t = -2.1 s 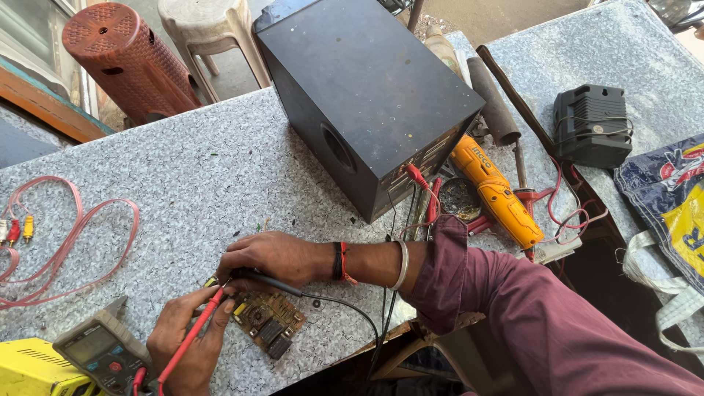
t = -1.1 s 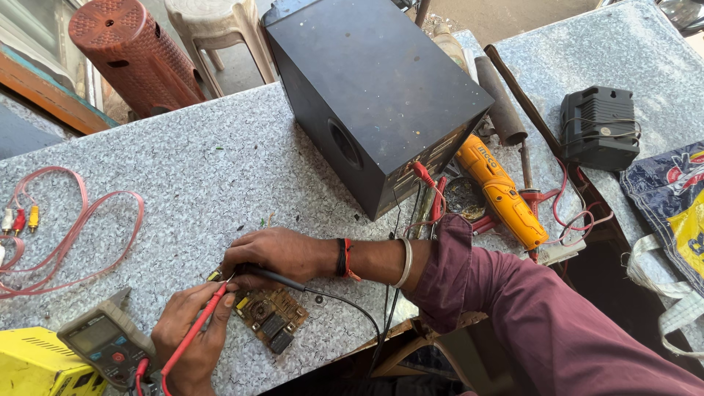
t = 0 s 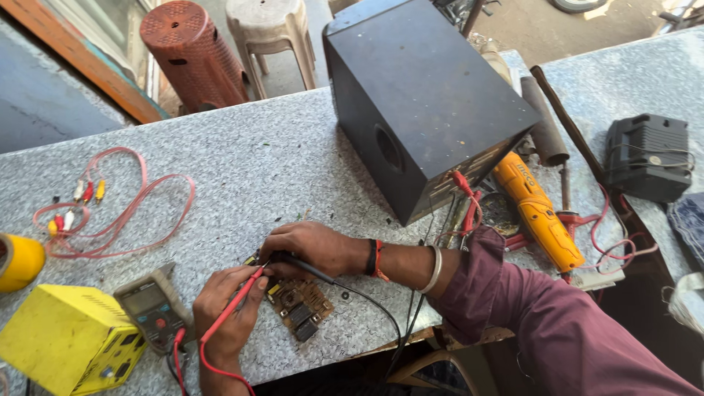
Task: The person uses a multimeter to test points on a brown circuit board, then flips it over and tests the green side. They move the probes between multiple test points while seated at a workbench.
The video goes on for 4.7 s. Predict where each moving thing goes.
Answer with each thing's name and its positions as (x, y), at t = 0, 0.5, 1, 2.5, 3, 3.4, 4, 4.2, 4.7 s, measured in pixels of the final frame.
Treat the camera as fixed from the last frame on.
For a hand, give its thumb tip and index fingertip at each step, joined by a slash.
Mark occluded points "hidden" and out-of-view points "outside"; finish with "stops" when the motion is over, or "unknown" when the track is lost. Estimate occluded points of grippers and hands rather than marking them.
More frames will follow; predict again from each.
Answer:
red multimeter probe: (235, 301) (230, 303) (228, 306) (230, 306) (231, 300) (226, 291) (246, 289) stops
black multimeter probe: (306, 267) (301, 270) (302, 273) (304, 272) (301, 270) (319, 242) (343, 206) (342, 207) (338, 210)
left hand: (265, 277)/(255, 269) (258, 279)/(249, 269) (258, 280)/(248, 269) (259, 280)/(249, 269) (254, 279)/(247, 268) (244, 265)/(235, 256) (261, 263)/(257, 247) stops
right hand: (267, 275)/(265, 260) (266, 275)/(257, 263) (265, 275)/(258, 264) (268, 274)/(260, 263) (266, 274)/(258, 262) (280, 241)/(266, 243) (305, 223)/(301, 224) stops

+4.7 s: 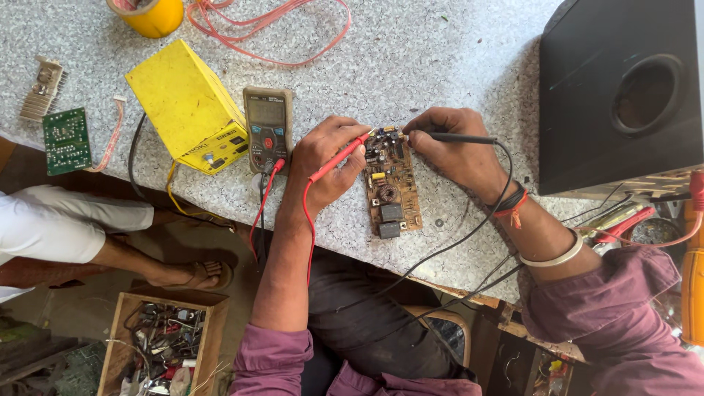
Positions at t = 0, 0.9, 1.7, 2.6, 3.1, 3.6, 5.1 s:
red multimeter probe: (340, 157) (345, 153) (329, 153) (329, 152) (322, 154) (311, 147) (312, 148)
black multimeter probe: (456, 137) (447, 143) (422, 143) (417, 144) (410, 144) (393, 137) (397, 136)
left hand: (363, 145)/(367, 127) (374, 147)/(368, 124) (360, 148)/(357, 122) (359, 149)/(356, 125) (352, 149)/(352, 126) (338, 145)/(338, 121) (341, 145)/(340, 122)
right hand: (415, 135)/(410, 133) (408, 140)/(404, 132) (393, 141)/(388, 133) (388, 143)/(386, 134) (383, 144)/(382, 135) (367, 138)/(371, 131) (371, 140)/(372, 132)

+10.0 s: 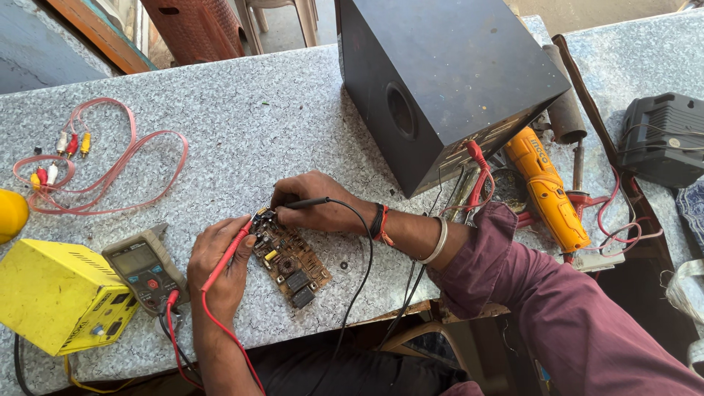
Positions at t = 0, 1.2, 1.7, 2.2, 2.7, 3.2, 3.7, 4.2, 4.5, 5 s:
black multimeter probe: (305, 202) (310, 201) (312, 200) (313, 199) (316, 198) (318, 197) stops
right hand: (278, 215)/(277, 207) (284, 215)/(281, 206) (284, 214)/(283, 205) (285, 212)/(284, 204) (288, 210)/(285, 202) stops

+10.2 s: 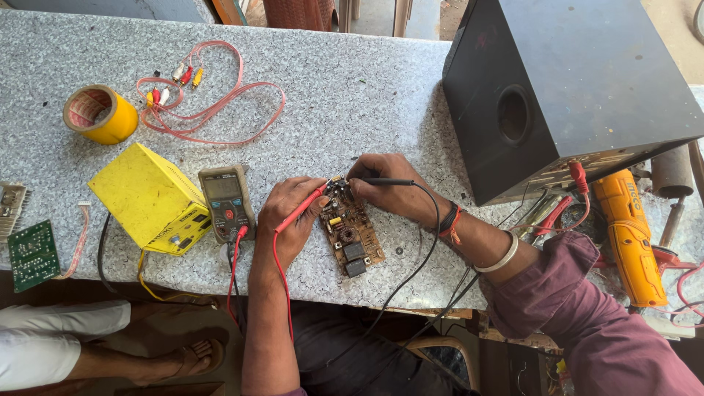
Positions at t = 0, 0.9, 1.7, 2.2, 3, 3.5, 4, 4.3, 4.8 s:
black multimeter probe: (385, 181) (385, 182) (386, 182) (385, 181) (387, 181) (387, 181) (388, 180) (417, 167) (382, 200)
right hand: (356, 187)/(353, 179) (356, 185)/(353, 178) (355, 185)/(353, 179) (355, 185)/(354, 179) (356, 185)/(354, 179) (356, 184)/(354, 178) (356, 185)/(354, 178) (378, 133)/(377, 115) (346, 197)/(334, 169)

